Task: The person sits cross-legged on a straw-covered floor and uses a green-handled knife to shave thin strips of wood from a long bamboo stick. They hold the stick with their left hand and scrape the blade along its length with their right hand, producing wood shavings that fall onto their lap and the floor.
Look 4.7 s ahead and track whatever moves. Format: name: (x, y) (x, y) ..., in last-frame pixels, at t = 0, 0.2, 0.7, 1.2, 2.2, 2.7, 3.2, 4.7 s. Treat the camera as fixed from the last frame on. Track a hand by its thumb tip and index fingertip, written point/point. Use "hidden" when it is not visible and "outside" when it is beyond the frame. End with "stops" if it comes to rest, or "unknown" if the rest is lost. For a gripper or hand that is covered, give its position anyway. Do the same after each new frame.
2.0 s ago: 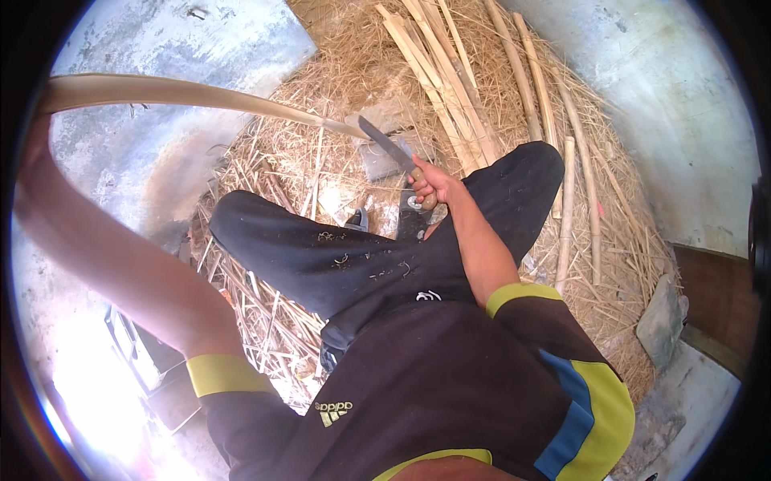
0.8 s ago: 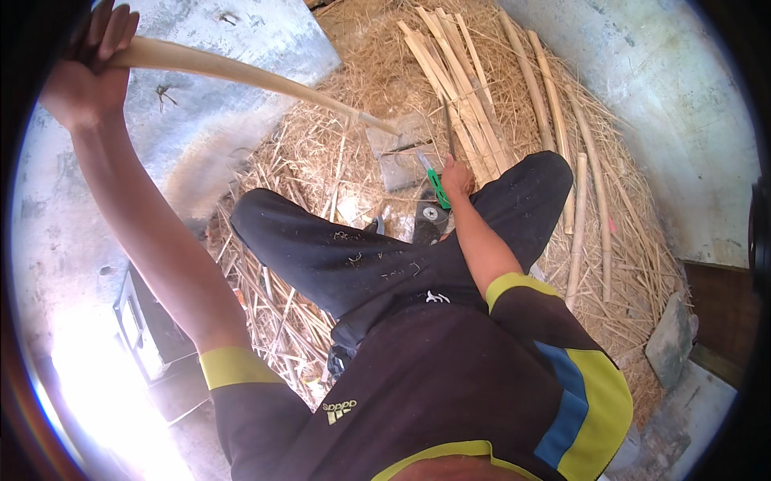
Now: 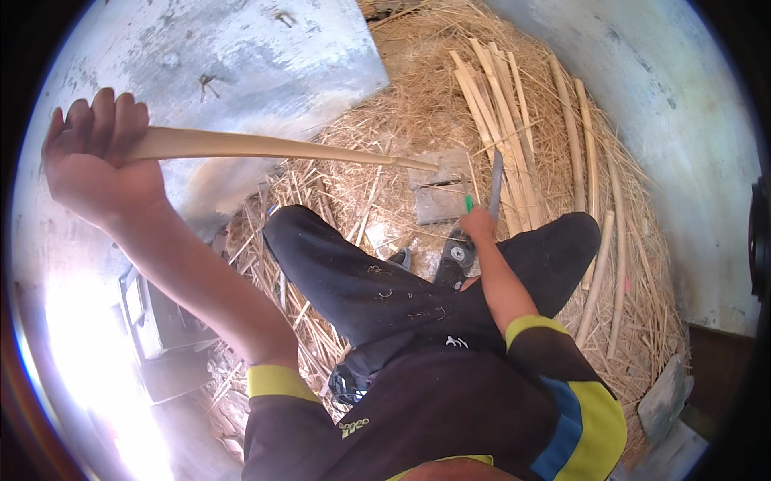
long flat bamboo stick: (277, 148) (266, 149) (208, 136) (347, 169) (380, 229) (381, 228) (383, 222) (367, 238)
green-handled knife: (469, 202) (479, 162) (413, 187) (446, 200) (414, 250) (373, 296) (406, 259) hidden
left hand: (73, 103)/(83, 144) (58, 117)/(77, 164) unknown
right hand: (471, 215)/(475, 209) (473, 175)/(478, 167) (408, 203)/(401, 201) (443, 225)/(425, 227) (403, 291)/(418, 278) (387, 333)/(400, 314) (399, 290)/(418, 284) (492, 217)/(497, 217)

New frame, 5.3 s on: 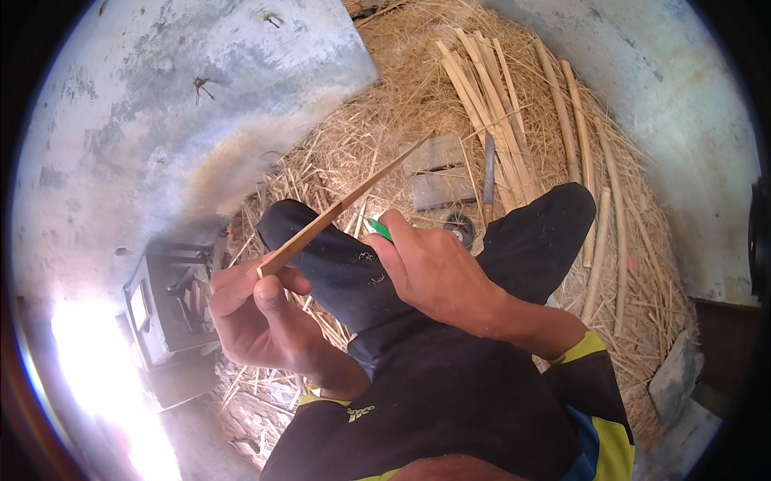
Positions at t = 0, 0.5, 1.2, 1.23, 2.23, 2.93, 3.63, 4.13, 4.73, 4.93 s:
long flat bamboo stick: (343, 203) (339, 214) (346, 211) (343, 212) (338, 218) (342, 218) (343, 227) (290, 257) (322, 242) (332, 238)
green-handled knife: (376, 227) (347, 266) (376, 227) (378, 224) (337, 240) (368, 226) (401, 181) (389, 211) (405, 202) (423, 196)
left hand: (262, 286)/(258, 273) (291, 276)/(281, 273) (282, 294)/(274, 283) (280, 295)/(273, 284) (283, 281)/(283, 281) (282, 293)/(275, 287) (249, 330)/(249, 307) (118, 424)/(102, 373) (99, 397)/(94, 372) (95, 396)/(93, 363)
right hand: (374, 259)/(384, 243) (361, 288)/(379, 277) (374, 256)/(390, 245) (380, 244)/(395, 234) (350, 258)/(367, 249) (368, 243)/(385, 238) (402, 190)/(414, 181) (393, 227)/(406, 215) (417, 218)/(425, 209) (429, 203)/(438, 195)

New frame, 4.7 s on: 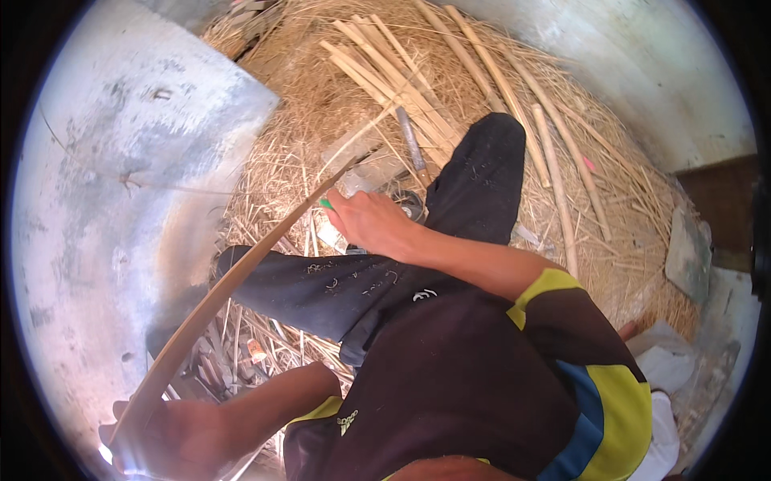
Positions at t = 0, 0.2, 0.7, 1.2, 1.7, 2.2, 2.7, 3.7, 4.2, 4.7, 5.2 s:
long flat bamboo stick: (241, 271) (244, 264) (202, 290) (175, 312) (195, 362) (171, 348) (184, 332) (206, 311) (189, 300) (175, 287) (184, 283)
green-handled knife: (325, 203) (345, 189) (367, 189) (323, 209) (273, 308) (330, 231) (285, 240) (331, 219) (348, 212) (350, 178) (375, 174)
left hand: (119, 453)/(111, 435) (113, 450)/(105, 426) (112, 437)/(95, 414) (98, 431)/(96, 417) outside/(140, 455) (119, 447)/(114, 425) (117, 457)/(95, 395) (114, 461)/(94, 417) (98, 434)/(85, 398) (74, 407)/(68, 371) (80, 417)/(76, 393)
right hand: (341, 213)/(348, 201) (352, 193)/(359, 183) (369, 195)/(381, 195) (321, 231)/(332, 220) (277, 350)/(282, 326) (331, 260)/(346, 248) (286, 264)/(297, 244) (379, 209)/(382, 206) (350, 221)/(361, 215) (359, 188)/(362, 182) (384, 183)/(387, 183)

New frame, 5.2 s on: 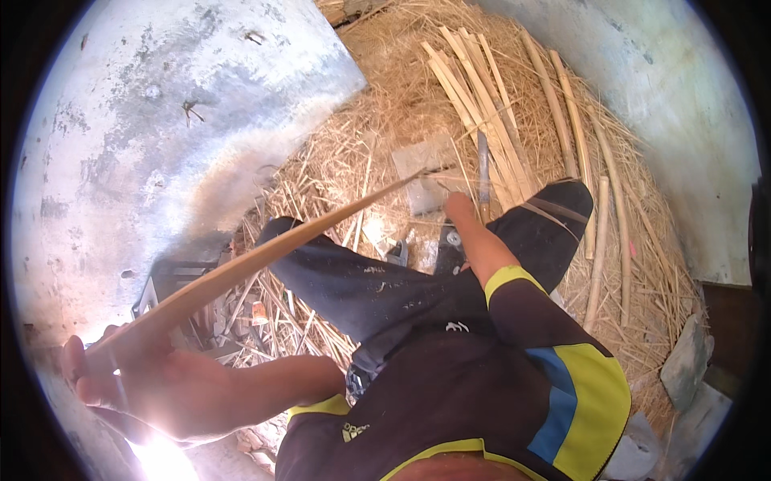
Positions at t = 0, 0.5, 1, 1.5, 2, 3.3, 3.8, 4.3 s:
long flat bamboo stick: (258, 257) (249, 207) (263, 211) (266, 208) (285, 206) (271, 228) (271, 223) (271, 218)
green-handled knife: (445, 189) (436, 194) (442, 177) (476, 225) (413, 243) stops
split bamboo strip: hidden hidden hidden hidden (529, 135) (605, 83) (643, 311) (643, 311)
left hand: (83, 377)/(81, 338) (62, 276)/(66, 254) (50, 294)/(58, 263) (74, 258)/(77, 262) (71, 267)/(77, 257) (105, 297)/(93, 298) unknown
right hand: (450, 201)/(452, 202) (435, 196)/(445, 202) (446, 183)/(449, 182) (452, 211)/(458, 223) (534, 153)/(544, 150) (644, 151)/(661, 135) (624, 409)/(632, 411) (560, 232)/(574, 223)

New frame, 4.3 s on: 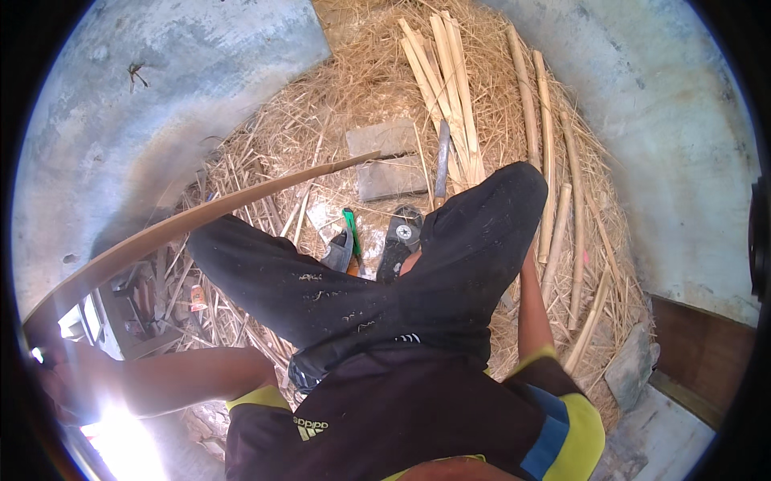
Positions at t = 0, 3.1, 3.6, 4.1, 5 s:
long flat bamboo stick: (200, 215) hidden hidden (206, 240) (49, 342)
green-handled knife: (353, 231) (353, 231) (353, 231) (353, 233) (620, 183)
right hand: (511, 231)/(525, 223) (565, 395)/(569, 403) (463, 197)/(465, 191) (397, 180)/(401, 176) (598, 190)/(595, 181)

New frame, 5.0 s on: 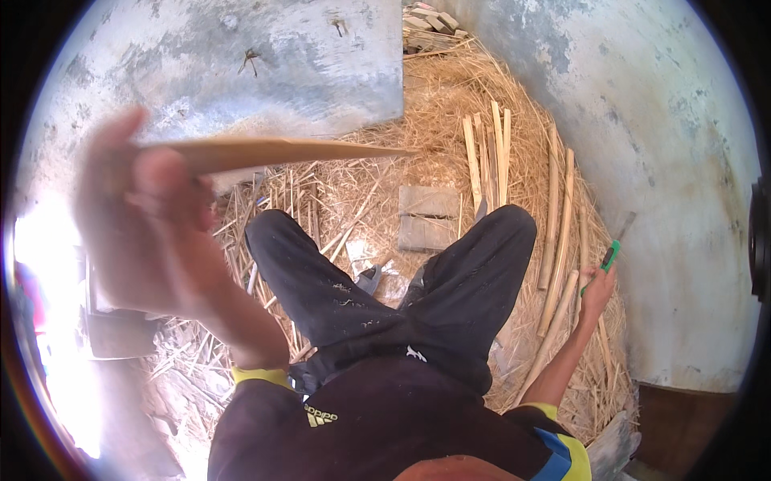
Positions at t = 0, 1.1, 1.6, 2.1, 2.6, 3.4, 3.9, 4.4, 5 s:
long flat bamboo stick: (271, 150) (381, 219) (387, 214) (385, 223) (377, 226) (377, 235) (370, 238) (341, 251) (317, 268)
green-handled knife: (612, 251) (349, 263) (387, 236) (347, 259) (347, 257) (367, 264) (399, 231) (386, 218) (346, 287)
left hand: (156, 149)/(138, 108) (319, 245)/(308, 241) (313, 249)/(303, 245) (319, 257)/(309, 248) (308, 262)/(299, 253) (307, 291)/(295, 277) (293, 288)/(283, 273) (234, 328)/(223, 304) (197, 359)/(184, 329)
right hand: (596, 262)/(595, 256) (374, 280)/(384, 266) (397, 260)/(405, 253) (374, 286)/(386, 278) (382, 274)/(390, 268) (385, 277)/(394, 269) (408, 248)/(412, 241) (412, 244)/(412, 237) (367, 289)/(377, 282)

